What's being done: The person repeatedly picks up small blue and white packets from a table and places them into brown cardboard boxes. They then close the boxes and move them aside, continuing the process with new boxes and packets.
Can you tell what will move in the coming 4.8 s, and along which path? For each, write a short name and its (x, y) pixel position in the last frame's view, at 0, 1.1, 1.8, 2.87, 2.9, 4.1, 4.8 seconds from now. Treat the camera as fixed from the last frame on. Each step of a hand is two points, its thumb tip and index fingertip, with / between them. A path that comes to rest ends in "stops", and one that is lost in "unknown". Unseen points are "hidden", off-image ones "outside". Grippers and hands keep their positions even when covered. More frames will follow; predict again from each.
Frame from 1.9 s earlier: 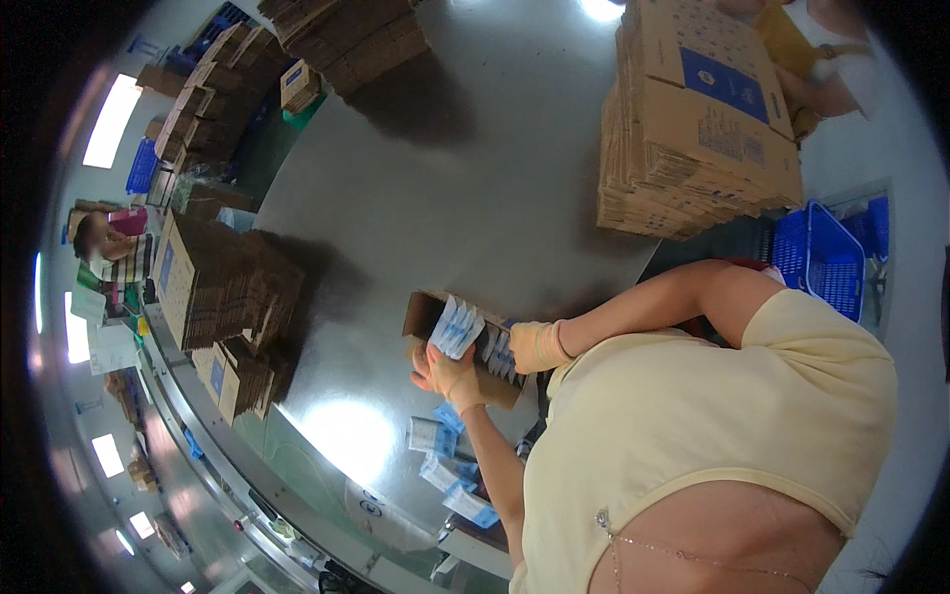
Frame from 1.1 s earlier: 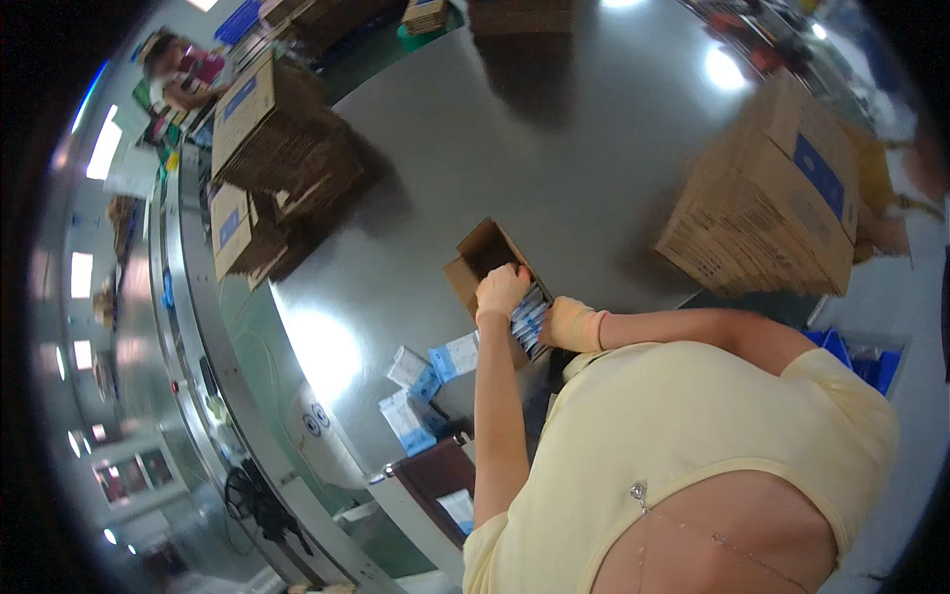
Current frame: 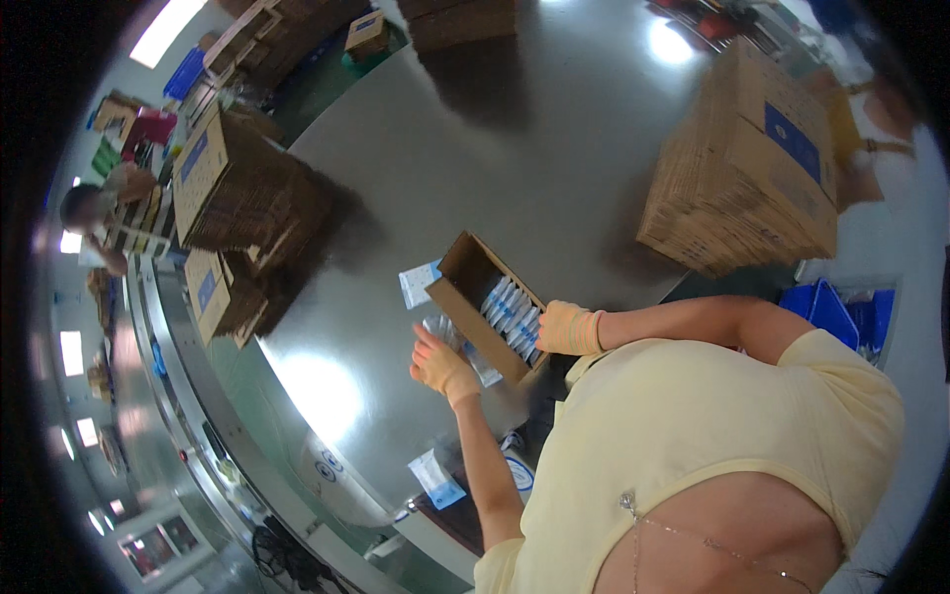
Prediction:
brown cardboard box: (488, 307) (488, 295) (490, 307) (487, 322) (486, 316) (634, 19) (634, 19)
brown cardboard box: (782, 146) (782, 146) (782, 146) (782, 146) (782, 146) (779, 150) (502, 219)
bunch of blue and white packets: (442, 336) (403, 355) (393, 367) (477, 290) (479, 282) hidden hidden
left hand: (454, 347)/(420, 334) (400, 390)/(402, 352) (418, 386)/(396, 366) (512, 353)/(472, 349) (510, 345)/(472, 339) (758, 145)/(727, 89) (480, 296)/(488, 287)
right hand: (561, 342)/(556, 341) (448, 378)/(450, 351) (492, 315)/(466, 286) (546, 333)/(558, 332) (543, 328)/(553, 330) (791, 203)/(820, 215) (547, 314)/(541, 280)

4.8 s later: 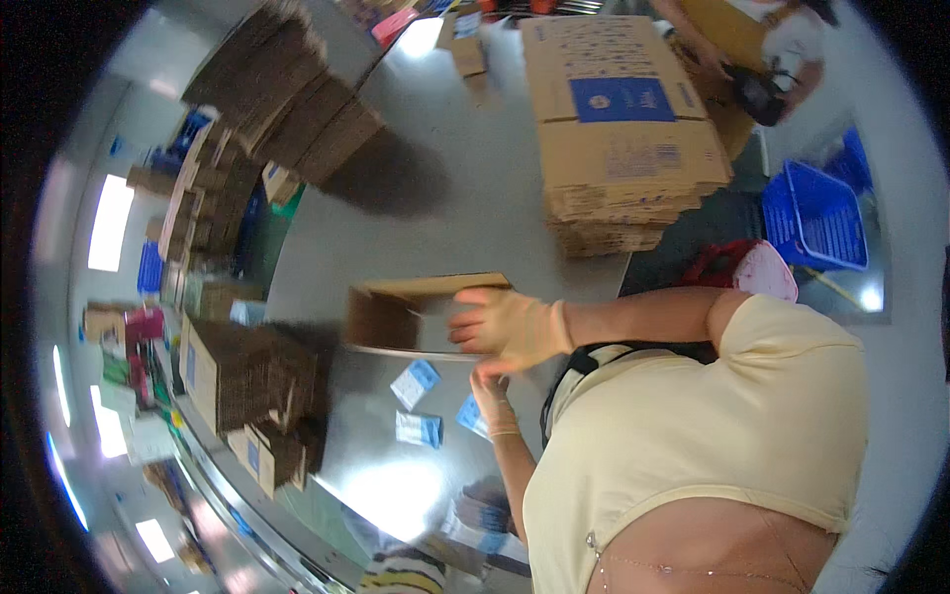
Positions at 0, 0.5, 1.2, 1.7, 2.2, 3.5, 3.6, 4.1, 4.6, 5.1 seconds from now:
brown cardboard box: (430, 316) (485, 343) (490, 342) (485, 334) (495, 325) (486, 334) (484, 336) (470, 341) (467, 345) (476, 349)
bunch of blue and white packets: hidden (471, 522) (471, 522) (471, 522) (459, 521) (434, 465) (426, 452) (486, 345) (492, 354) (503, 358)
left hand: (454, 379)/(462, 366) (479, 363)/(471, 361) (483, 366)/(488, 368) (482, 356)/(459, 368) (455, 508)/(436, 515) (436, 471)/(434, 459) (438, 464)/(427, 449) (517, 354)/(470, 340) (496, 372)/(477, 347) (479, 320)/(467, 317)
right hand: (483, 388)/(470, 361) (520, 335)/(504, 330) (555, 363)/(556, 359) (554, 362)/(554, 359) (556, 355)/(555, 346) (553, 361)/(551, 355) (552, 361)/(548, 356) (528, 371)/(527, 369) (544, 375)/(540, 371) (548, 373)/(546, 370)

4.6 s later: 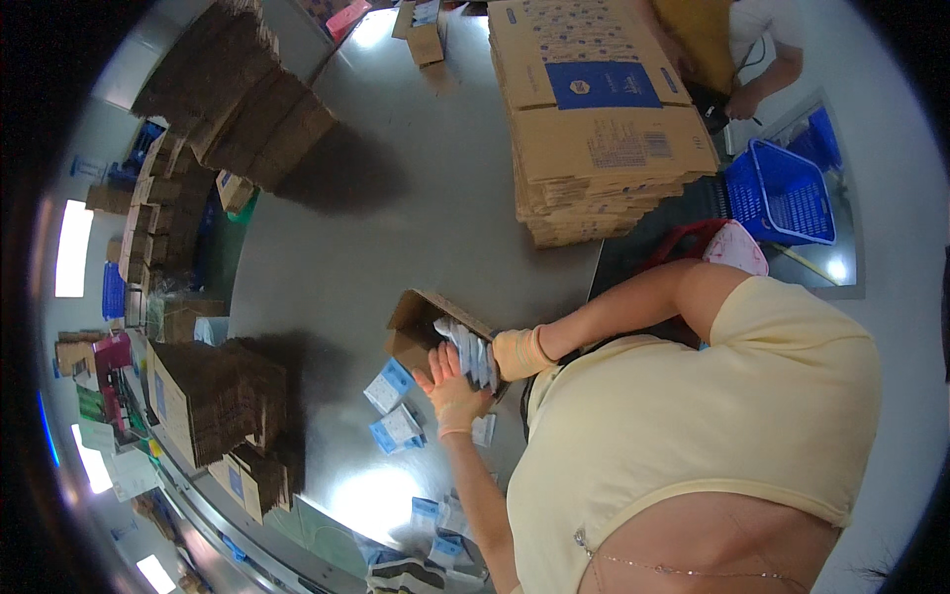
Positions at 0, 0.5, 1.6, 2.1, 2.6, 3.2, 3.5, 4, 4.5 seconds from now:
brown cardboard box: (439, 345) (449, 349) (463, 336) (461, 336) (450, 343) (469, 365) (461, 359) (477, 356) (481, 349)
bunch of blue and white packets: (468, 353) (478, 355) (487, 345) (487, 345) (473, 347) (488, 362) (496, 370) (509, 383) (509, 383)
bunch of blue and white packets: hidden hidden (451, 529) (466, 523) (419, 457) (450, 335) (455, 341) (497, 367) (499, 362)
left hand: (474, 372)/(452, 347) (451, 318)/(437, 316) (436, 481)/(413, 478) (471, 518)/(459, 519) (434, 444)/(404, 443) (462, 343)/(437, 332) (469, 360)/(438, 349) (490, 493)/(470, 497) (469, 535)/(462, 533)
right hand: (522, 369)/(517, 365) (527, 368)/(524, 364) (529, 356)/(530, 353) (528, 352)/(527, 350) (513, 372)/(507, 367) (501, 384)/(494, 380) (513, 384)/(505, 377) (495, 355)/(488, 344) (502, 355)/(497, 340)

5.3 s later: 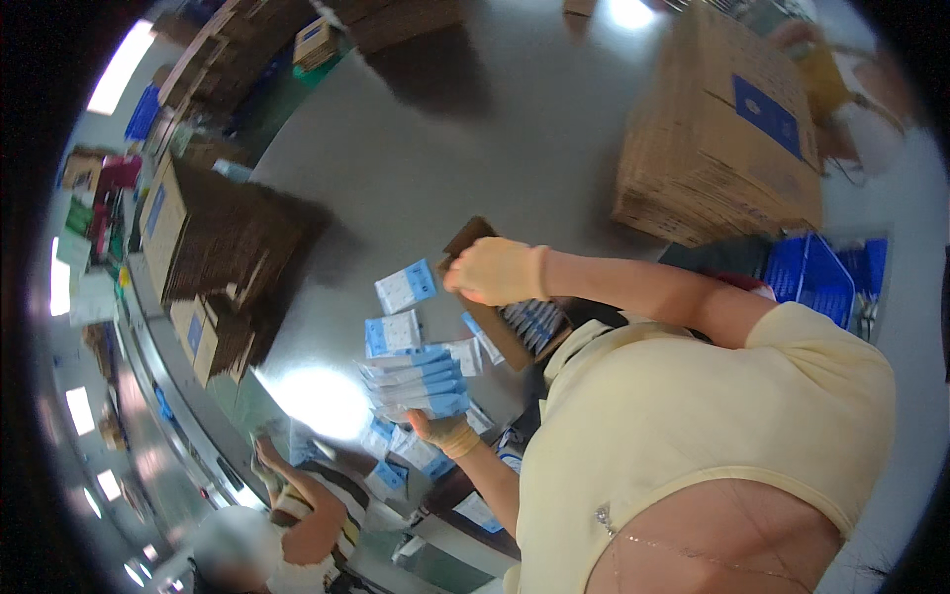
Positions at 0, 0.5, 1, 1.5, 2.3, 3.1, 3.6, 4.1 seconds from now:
brown cardboard box: (505, 297) (497, 307) (502, 290) (486, 211) outside stops
brown cardboard box: (757, 122) (757, 122) (757, 122) (757, 122) (757, 122) (492, 88) (527, 260) (532, 248)
bunch of blue and white packets: (542, 328) (533, 299) (525, 272) (518, 247) hidden hidden hidden hidden
bunch of blue and white packets: (525, 313) (518, 278) (511, 245) (505, 215) hidden hidden hidden hidden
bunch of blue and white packets: (414, 383) (475, 255) (492, 254) (488, 182) hidden hidden hidden hidden
left hand: (411, 413)/(404, 371) (476, 268)/(460, 250) (494, 291)/(454, 264) (488, 282)/(472, 272) (636, 95)/(606, 75) (433, 177)/(458, 160) (480, 287)/(456, 273) (534, 265)/(531, 253)
right hand: (481, 303)/(468, 286) (507, 340)/(499, 327) (516, 334)/(508, 321) (528, 256)/(528, 258) (764, 188)/(787, 167) (596, 226)/(637, 137) (581, 319)/(565, 292) (578, 261)/(559, 240)

